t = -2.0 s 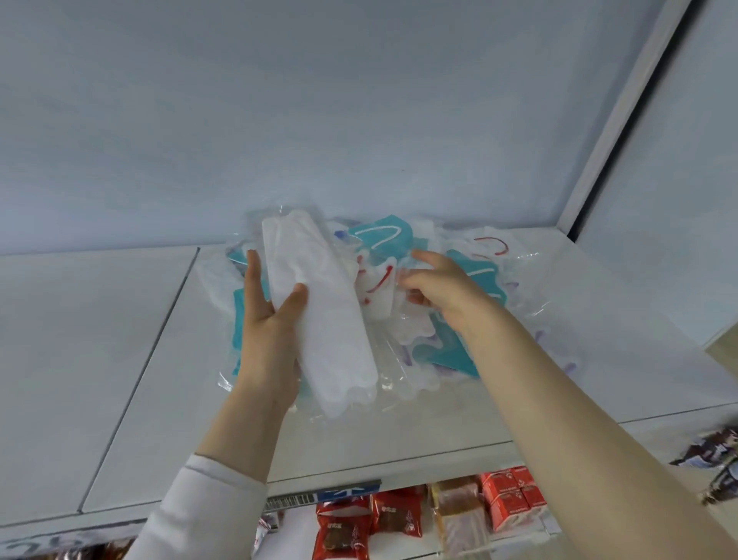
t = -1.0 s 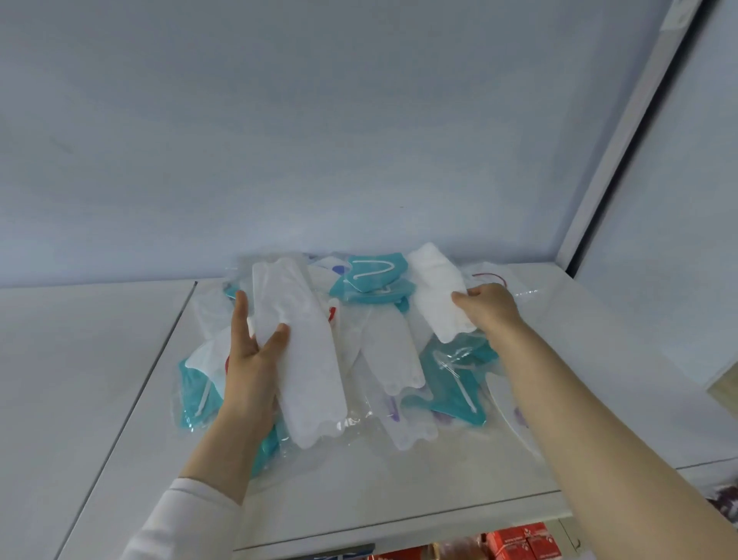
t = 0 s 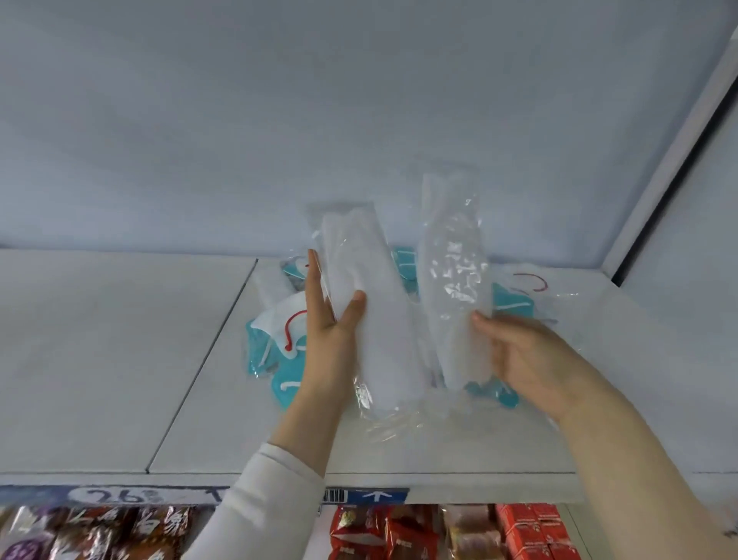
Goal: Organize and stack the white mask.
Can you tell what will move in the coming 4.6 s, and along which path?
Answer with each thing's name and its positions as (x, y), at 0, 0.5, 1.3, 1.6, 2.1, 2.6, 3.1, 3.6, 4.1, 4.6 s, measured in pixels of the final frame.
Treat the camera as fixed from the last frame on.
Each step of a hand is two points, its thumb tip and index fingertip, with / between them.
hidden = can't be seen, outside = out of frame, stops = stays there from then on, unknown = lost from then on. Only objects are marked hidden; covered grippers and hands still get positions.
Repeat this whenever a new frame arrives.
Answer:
stack of long white wrapped masks: (371, 309) (359, 283) (385, 299) (212, 321) outside outside hidden outside outside outside
long white wrapped mask: (454, 281) (392, 275) hidden hidden hidden hidden hidden hidden hidden hidden
left hand: (362, 287)/(319, 243) (382, 295)/(352, 260) (397, 307)/(375, 290) (221, 315)/(197, 301) outside outside unknown
right hand: (465, 319)/(449, 321) (381, 330)/(396, 296) (391, 353)/(406, 312) (242, 400)/(244, 355) outside outside outside outside outside outside

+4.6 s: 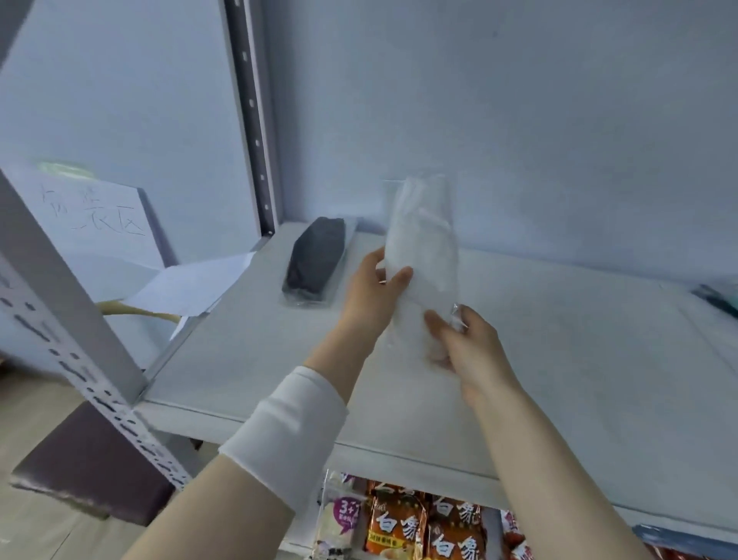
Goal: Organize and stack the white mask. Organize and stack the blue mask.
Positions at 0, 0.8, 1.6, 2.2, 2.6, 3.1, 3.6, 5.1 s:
stack of long white wrapped masks: (422, 260) (389, 261) (394, 286) hidden hidden hidden hidden hidden
left hand: (405, 265)/(391, 250) (376, 257)/(367, 264) (413, 237)/(422, 209) outside outside outside outside outside
right hand: (424, 311)/(426, 313) (400, 275)/(398, 274) (457, 276)/(476, 262) outside outside outside outside outside

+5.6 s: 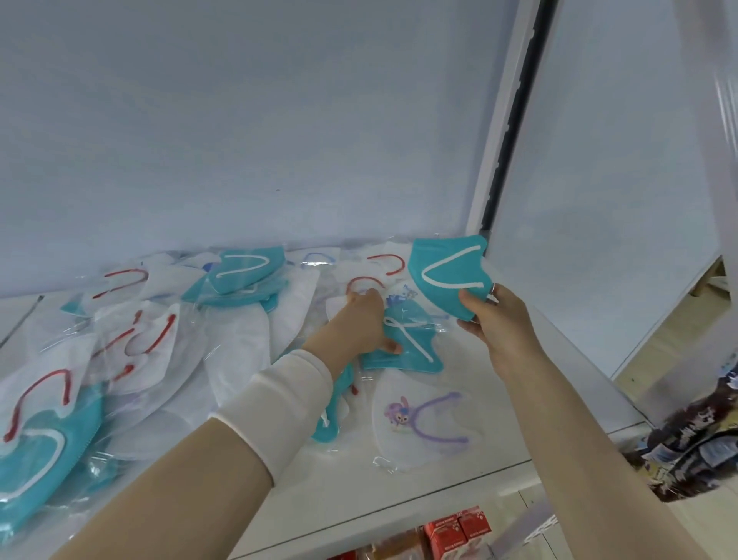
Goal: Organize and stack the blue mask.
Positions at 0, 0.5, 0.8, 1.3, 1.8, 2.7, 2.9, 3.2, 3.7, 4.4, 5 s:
teal wrapped mask: (450, 274) (460, 279) (471, 251) (451, 245) (357, 241) (236, 282) (138, 268) (114, 277) (81, 279) (116, 262) (146, 243)
teal wrapped mask: (406, 338) (402, 332) (396, 292) (342, 242) (337, 256) hidden hidden hidden hidden hidden hidden
teal wrapped mask: (244, 268) (244, 268) (244, 268) (244, 268) (244, 268) (244, 268) (244, 268) (236, 266) (235, 280) (283, 203) (292, 271)
left hand: (403, 347)/(378, 304) (399, 340)/(379, 294) (379, 280)/(368, 254) (321, 258)/(305, 243) (323, 258)/(338, 241) (207, 284)/(206, 273) (99, 278)/(100, 264) (66, 285)/(71, 273) (31, 286)/(33, 276) (72, 270)/(74, 261) (119, 250)/(103, 233)
right hand: (460, 285)/(466, 281) (469, 311)/(470, 299) (495, 278)/(505, 279) (485, 227)/(495, 228) (392, 200)/(390, 206) (271, 296)/(270, 284) (309, 249)/(312, 242) (237, 284)/(266, 243) (245, 245)/(252, 249) (297, 173)/(307, 181) (283, 227)/(287, 195)

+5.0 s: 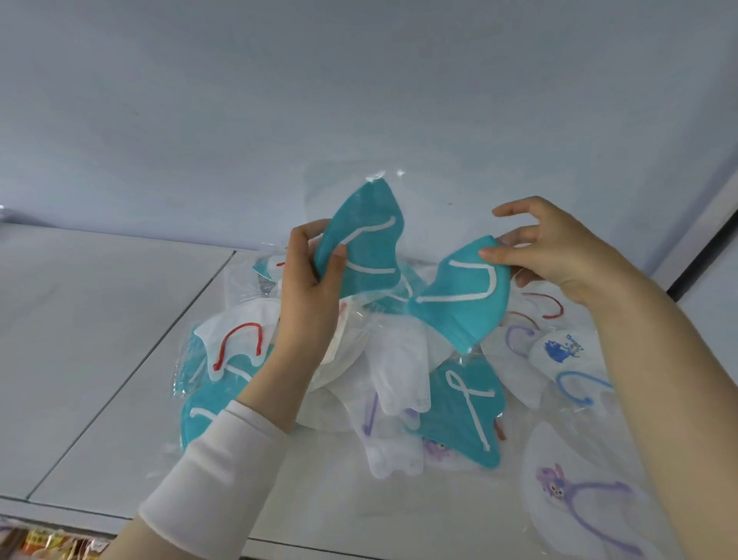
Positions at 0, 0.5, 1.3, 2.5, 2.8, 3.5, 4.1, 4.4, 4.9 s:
teal wrapped mask: (362, 240) (385, 249) hidden (365, 245) (397, 253) (331, 287) (284, 296) (292, 297) (370, 317)
teal wrapped mask: (465, 293) (422, 264) (389, 274) (435, 237) (562, 214) (396, 305) (341, 318) (340, 329) (433, 363)
teal wrapped mask: (465, 408) (465, 408) (465, 408) (465, 408) (465, 408) (465, 408) (459, 399) (480, 387) (644, 369)
left hand: (338, 241)/(336, 225) (370, 253)/(371, 237) (357, 256)/(374, 247) (364, 252)/(349, 236) (383, 258)/(365, 239) (343, 305)/(327, 288) (291, 319)/(282, 296) (297, 324)/(294, 304) (375, 340)/(362, 313)
right hand: (475, 250)/(486, 218) (466, 231)/(439, 221) (386, 218)/(408, 204) (465, 248)/(458, 252) (586, 231)/(579, 239) (478, 361)/(493, 305) (448, 443)/(462, 374) (498, 416)/(501, 384) outside/(726, 363)

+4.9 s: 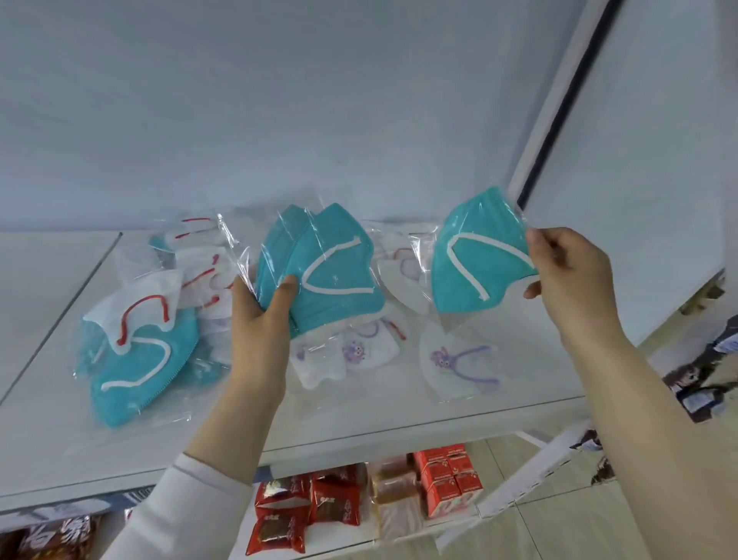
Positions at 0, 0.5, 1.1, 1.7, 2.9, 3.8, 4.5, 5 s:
teal wrapped mask: (280, 254) (337, 270) hidden hidden hidden hidden hidden hidden
teal wrapped mask: (334, 268) (382, 294) hidden hidden hidden hidden hidden hidden
teal wrapped mask: (481, 254) (453, 267) (377, 285) (396, 314) outside hidden hidden hidden
left hand: (287, 271)/(272, 253) (343, 294)/(332, 273) (320, 294)/(322, 271) (390, 323)/(370, 302) outside unknown
right hand: (532, 230)/(523, 238) (490, 266)/(489, 261) (399, 337)/(409, 315) (396, 335)/(419, 283) outside unknown

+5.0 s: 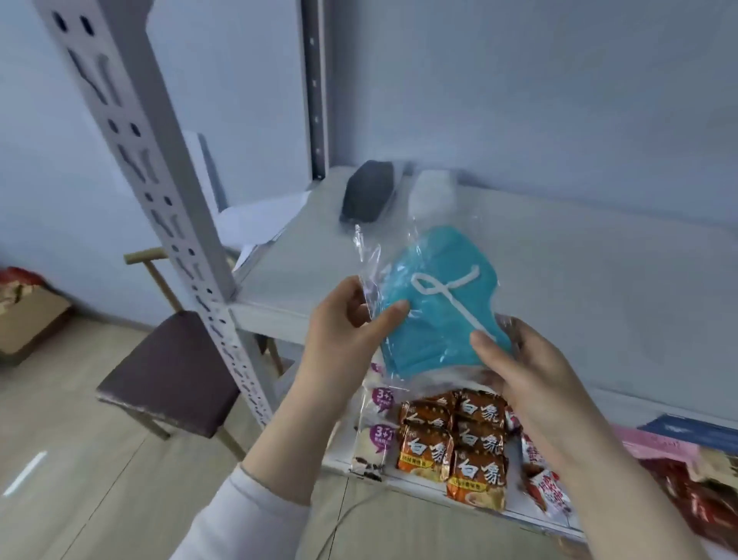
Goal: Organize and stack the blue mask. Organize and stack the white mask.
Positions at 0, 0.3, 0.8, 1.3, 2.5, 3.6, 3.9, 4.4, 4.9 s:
teal wrapped mask: (442, 303) (549, 236) (542, 195) (521, 194) hidden hidden hidden outside outside
left hand: (405, 303)/(398, 293) (507, 245)/(502, 239) (506, 216)/(492, 207) (491, 212)/(481, 217) outside outside outside outside outside
right hand: (473, 334)/(460, 318) (551, 273)/(545, 271) (546, 222)/(543, 227) (532, 218)/(535, 232) outside outside outside outside outside

